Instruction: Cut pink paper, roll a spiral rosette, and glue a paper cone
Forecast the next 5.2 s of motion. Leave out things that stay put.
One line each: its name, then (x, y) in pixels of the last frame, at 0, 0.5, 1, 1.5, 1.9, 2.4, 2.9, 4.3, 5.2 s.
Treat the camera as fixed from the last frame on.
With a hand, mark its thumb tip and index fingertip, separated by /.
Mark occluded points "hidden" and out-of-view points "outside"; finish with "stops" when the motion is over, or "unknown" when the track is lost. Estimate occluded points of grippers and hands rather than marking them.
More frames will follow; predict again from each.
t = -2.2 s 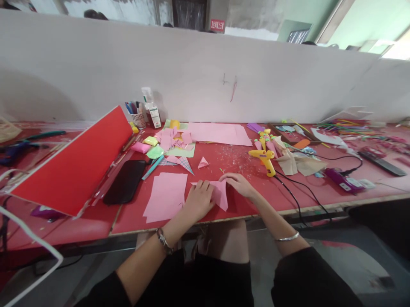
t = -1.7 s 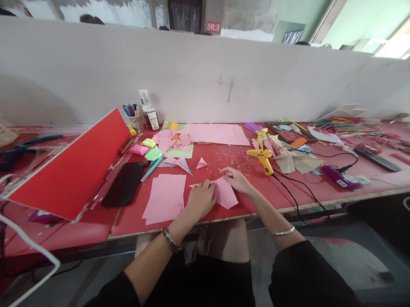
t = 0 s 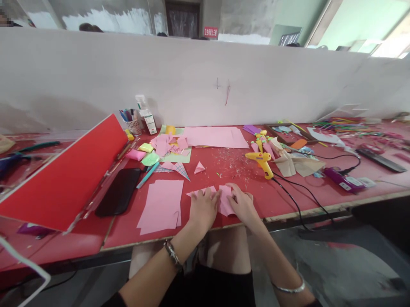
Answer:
pink paper folded into a triangle: (208, 190) (209, 190) (209, 191) (209, 192) (215, 196) (214, 200) (212, 201) (191, 165) (205, 186)
small pink rectangular paper strip: (225, 200) (226, 200) (230, 199) (232, 200) (244, 201) (191, 151) (168, 141) stops
left hand: (216, 201)/(219, 190) (217, 201)/(220, 190) (217, 201)/(219, 190) (217, 201)/(219, 190) (217, 204)/(218, 190) (210, 206)/(205, 186) (207, 208)/(207, 184) (199, 173)/(200, 181) (204, 191)/(201, 197)
right hand: (229, 196)/(223, 187) (230, 202)/(226, 191) (235, 202)/(227, 194) (237, 202)/(230, 197) (249, 203)/(243, 195) (195, 156)/(190, 142) (177, 135)/(174, 126) (194, 164)/(198, 174) (210, 153)/(203, 149)

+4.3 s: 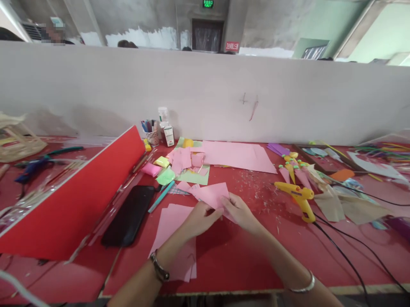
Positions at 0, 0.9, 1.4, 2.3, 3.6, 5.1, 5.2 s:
pink paper folded into a triangle: (213, 195) (227, 223) (230, 224) (230, 223) (220, 208) (167, 123) (164, 123)
scissors with yellow and orange handles: hidden hidden (223, 163) (223, 163) (241, 182) (218, 157) (215, 156)
left hand: (223, 208)/(223, 218) (226, 232)/(221, 237) (226, 233)/(225, 235) (224, 233)/(225, 237) (226, 223)/(222, 224) (185, 131)/(186, 143) (186, 132)/(187, 140)
right hand: (218, 197)/(220, 207) (233, 176)/(224, 171) (234, 166)/(230, 157) (221, 149)/(222, 150) (244, 203)/(240, 204) (214, 160)/(216, 170) (209, 160)/(211, 170)

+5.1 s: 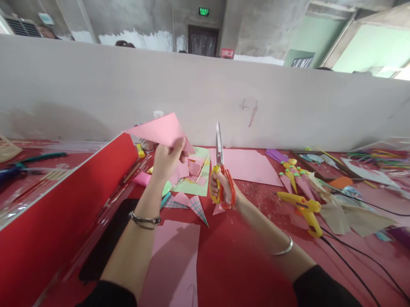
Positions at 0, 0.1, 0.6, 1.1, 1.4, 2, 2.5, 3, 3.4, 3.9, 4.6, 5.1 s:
pink paper folded into a triangle: (163, 130) (160, 130) (153, 130) (153, 130) (159, 130) (155, 131) (154, 130) (156, 131) (156, 131) (154, 131) (165, 133) (164, 134)
scissors with yellow and orange handles: (220, 169) (218, 168) (207, 174) stops
left hand: (184, 140)/(185, 153) (185, 141)/(186, 149) (178, 139)/(180, 145) (181, 138)/(181, 144) (183, 142)/(185, 148) (180, 141)/(182, 147) (181, 142)/(182, 148) (181, 142)/(183, 148) (179, 141)/(182, 149) (176, 138)/(181, 154) (183, 144)/(186, 157) (184, 144)/(186, 154)
right hand: (216, 172)/(217, 182) (211, 173)/(212, 182) (202, 179)/(208, 188) (202, 183)/(210, 190) (202, 183)/(210, 188) (202, 185)/(209, 190) (202, 184)/(210, 189) (204, 183)/(213, 190) (204, 182)/(214, 191) unknown

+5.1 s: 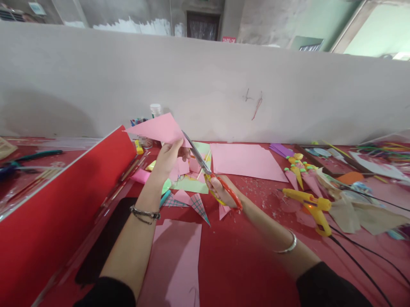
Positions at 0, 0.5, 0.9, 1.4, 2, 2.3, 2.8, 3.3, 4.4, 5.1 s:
pink paper folded into a triangle: (160, 129) (167, 131) (167, 133) (167, 135) (170, 136) (173, 138) (174, 140) (173, 140) (203, 165) (225, 203)
scissors with yellow and orange handles: (208, 171) (208, 170) (209, 171) (209, 172) (209, 170) (210, 169) (210, 170) (211, 171) (236, 172) (240, 178)
left hand: (182, 140)/(185, 151) (188, 142)/(189, 152) (190, 143)/(191, 153) (189, 144)/(191, 154) (192, 147)/(193, 161) (194, 150)/(194, 165) (194, 151)/(195, 166) (193, 152)/(191, 167) (202, 169)/(193, 178) (200, 185)/(186, 203)
right hand: (207, 178)/(216, 189) (206, 178)/(214, 188) (208, 176)/(215, 188) (207, 176)/(216, 188) (207, 178)/(214, 187) (208, 176)/(214, 185) (209, 175)/(216, 187) (208, 175)/(218, 185) (234, 177)/(240, 179) (309, 161)/(272, 156)

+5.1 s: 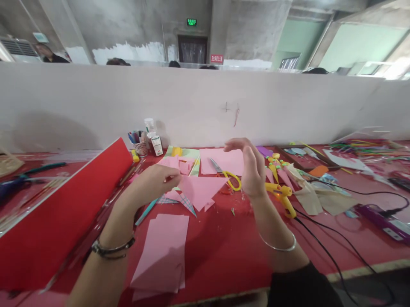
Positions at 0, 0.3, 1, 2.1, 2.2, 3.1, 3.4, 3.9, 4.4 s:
pink paper folded into a triangle: (200, 189) (204, 208) (201, 236) (216, 263) (219, 247) (198, 263) (194, 275) (208, 268) (232, 264)
left hand: (181, 177)/(170, 191) (195, 192)/(185, 207) (179, 228)/(173, 243) (166, 253)/(165, 265) (168, 252)/(171, 254) (197, 287)/(197, 294) (199, 289)/(195, 297) (194, 288)/(199, 285) (200, 287)/(212, 257)
right hand: (241, 151)/(221, 150) (200, 192)/(195, 194) (237, 223)/(238, 231) (221, 245)/(226, 255) (226, 236)/(228, 245) (209, 262)/(206, 254) (203, 280)/(194, 261) (216, 257)/(215, 247) (240, 258)/(233, 253)

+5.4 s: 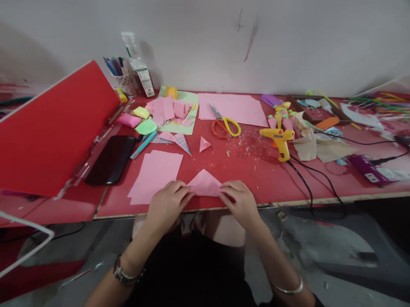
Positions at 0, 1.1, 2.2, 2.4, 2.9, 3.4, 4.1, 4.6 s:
pink paper folded into a triangle: (205, 184) (202, 183) (204, 182) (207, 183) (208, 183) (211, 200) (206, 190) (203, 186)
left hand: (192, 192)/(192, 192) (186, 186)/(183, 187) (185, 196)/(200, 182) (185, 196)/(202, 183) (186, 197)/(203, 184) (202, 205)/(206, 203) (189, 172)/(182, 181) (195, 175)/(182, 179)
right hand: (218, 193)/(216, 196) (216, 179)/(220, 189) (195, 211)/(191, 195) (215, 209)/(213, 193) (237, 196)/(234, 182) (222, 210)/(217, 207) (219, 181)/(227, 194) (218, 176)/(219, 186)

